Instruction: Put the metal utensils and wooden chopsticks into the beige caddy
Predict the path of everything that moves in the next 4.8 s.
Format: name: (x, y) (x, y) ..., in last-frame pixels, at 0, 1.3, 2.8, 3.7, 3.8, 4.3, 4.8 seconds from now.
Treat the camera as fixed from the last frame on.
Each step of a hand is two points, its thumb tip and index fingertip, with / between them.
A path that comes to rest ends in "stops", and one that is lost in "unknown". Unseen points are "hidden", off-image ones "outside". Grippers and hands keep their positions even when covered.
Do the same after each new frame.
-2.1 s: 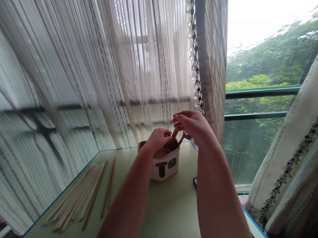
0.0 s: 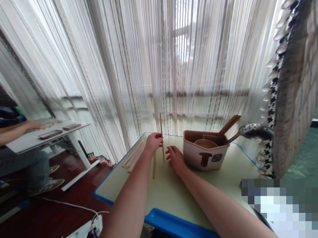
brown wooden chopstick: (162, 138) (183, 95) (213, 115) (221, 123) (226, 124) (232, 122) (231, 121)
left hand: (163, 140)/(163, 137) (180, 101)/(177, 99) (214, 112)/(213, 110) (221, 123)/(223, 123) (223, 125)/(225, 125) (221, 128)/(223, 128) (207, 120)/(206, 118)
right hand: (170, 147)/(168, 148) (184, 124)/(181, 126) (209, 128)/(207, 128) (255, 103)/(250, 104) (255, 103)/(250, 104) (254, 104)/(247, 106) (242, 104)/(236, 107)

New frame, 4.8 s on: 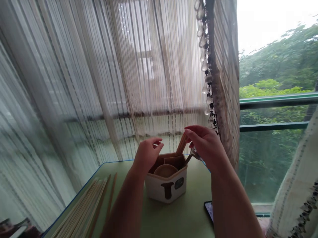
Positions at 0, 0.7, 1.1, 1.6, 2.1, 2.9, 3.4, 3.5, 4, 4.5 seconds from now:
brown wooden chopstick: (111, 198) (111, 198) (109, 213) (113, 176) (107, 185) (112, 176) (108, 176) (108, 178) (120, 132) (165, 122)
left hand: (163, 145)/(163, 141) (106, 182)/(108, 178) (115, 191)/(115, 190) (116, 177)/(116, 173) (113, 172)/(112, 167) (113, 171)/(115, 166) (112, 172)/(113, 167) (111, 172)/(112, 167) (118, 137)/(119, 133) (154, 129)/(151, 127)
right hand: (186, 130)/(184, 130) (116, 202)/(112, 201) (122, 203)/(118, 201) (120, 201)/(119, 199) (113, 209)/(113, 205) (122, 201)/(116, 199) (119, 198)/(118, 196) (118, 198)/(118, 199) (133, 160)/(130, 161) (166, 139)/(163, 140)

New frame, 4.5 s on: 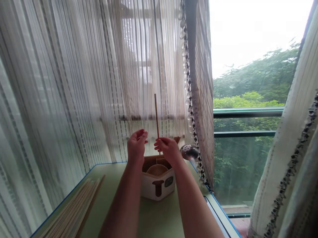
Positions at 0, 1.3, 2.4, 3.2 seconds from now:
brown wooden chopstick: (158, 126) (158, 147) (165, 150) (165, 152)
left hand: (148, 131)/(145, 130) (161, 146)/(161, 143) (165, 152)/(168, 151) (166, 154)/(167, 153)
right hand: (158, 140)/(155, 142) (172, 134)/(169, 129) (173, 138)/(169, 136) (172, 140)/(168, 136)

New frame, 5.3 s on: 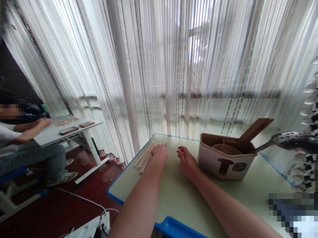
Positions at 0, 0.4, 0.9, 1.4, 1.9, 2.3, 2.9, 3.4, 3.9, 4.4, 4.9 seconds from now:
brown wooden chopstick: (160, 156) (168, 142) (172, 135) (173, 135) (175, 138) (179, 135) (248, 96) (275, 107) (279, 109) (265, 121) (269, 124)
left hand: (169, 149)/(167, 151) (172, 135)/(170, 136) (170, 130)/(168, 130) (172, 131)/(171, 131) (171, 129)/(170, 129) (175, 132)/(174, 130) (210, 102)/(205, 101) (242, 109)/(236, 108) (243, 117)/(242, 115) (241, 128)/(244, 126) (247, 130)/(249, 130)
right hand: (180, 152)/(178, 148) (178, 153)/(176, 150) (177, 154)/(176, 154) (178, 154)/(175, 156) (178, 153)/(175, 152) (178, 151)/(175, 149) (218, 123)/(210, 123) (294, 104)/(283, 97) (270, 105)/(263, 88) (269, 111)/(259, 99) (269, 119)/(257, 114)

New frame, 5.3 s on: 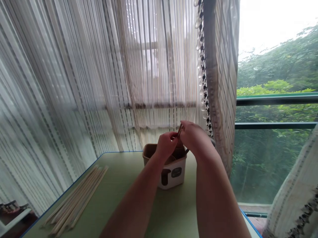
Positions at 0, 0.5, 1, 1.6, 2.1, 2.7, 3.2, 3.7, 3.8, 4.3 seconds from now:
pale wrapped disposable chopsticks: hidden hidden hidden hidden hidden hidden (95, 191) (103, 189) (103, 189) (101, 188)
left hand: (178, 137)/(181, 136) (177, 139)/(180, 136) (177, 139)/(180, 136) (161, 143)/(162, 143) (110, 168)/(112, 157) (99, 179)/(103, 178) (103, 177)/(106, 176) (104, 179)/(109, 179) (104, 179)/(108, 179) (100, 177)/(105, 178)
right hand: (184, 129)/(178, 124) (197, 124)/(191, 115) (196, 119)/(190, 112) (182, 116)/(178, 109) (119, 152)/(117, 145) (121, 176)/(120, 175) (123, 174)/(121, 174) (124, 173)/(121, 175) (123, 173)/(120, 175) (120, 174)/(118, 178)

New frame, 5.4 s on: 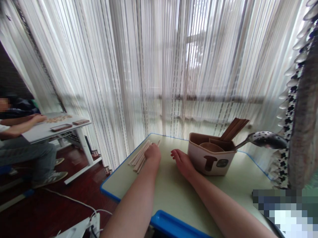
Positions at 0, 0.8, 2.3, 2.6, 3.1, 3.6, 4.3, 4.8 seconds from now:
pale wrapped disposable chopsticks: hidden (157, 149) (165, 148) (175, 147) (202, 132) (215, 127) (205, 123) (202, 129)
right hand: (174, 151)/(171, 154) (174, 150)/(171, 154) (173, 154)/(175, 159) (194, 156)/(197, 161) (218, 147)/(215, 150) (225, 144)/(222, 147) (210, 142)/(208, 145) (209, 146)/(204, 147)

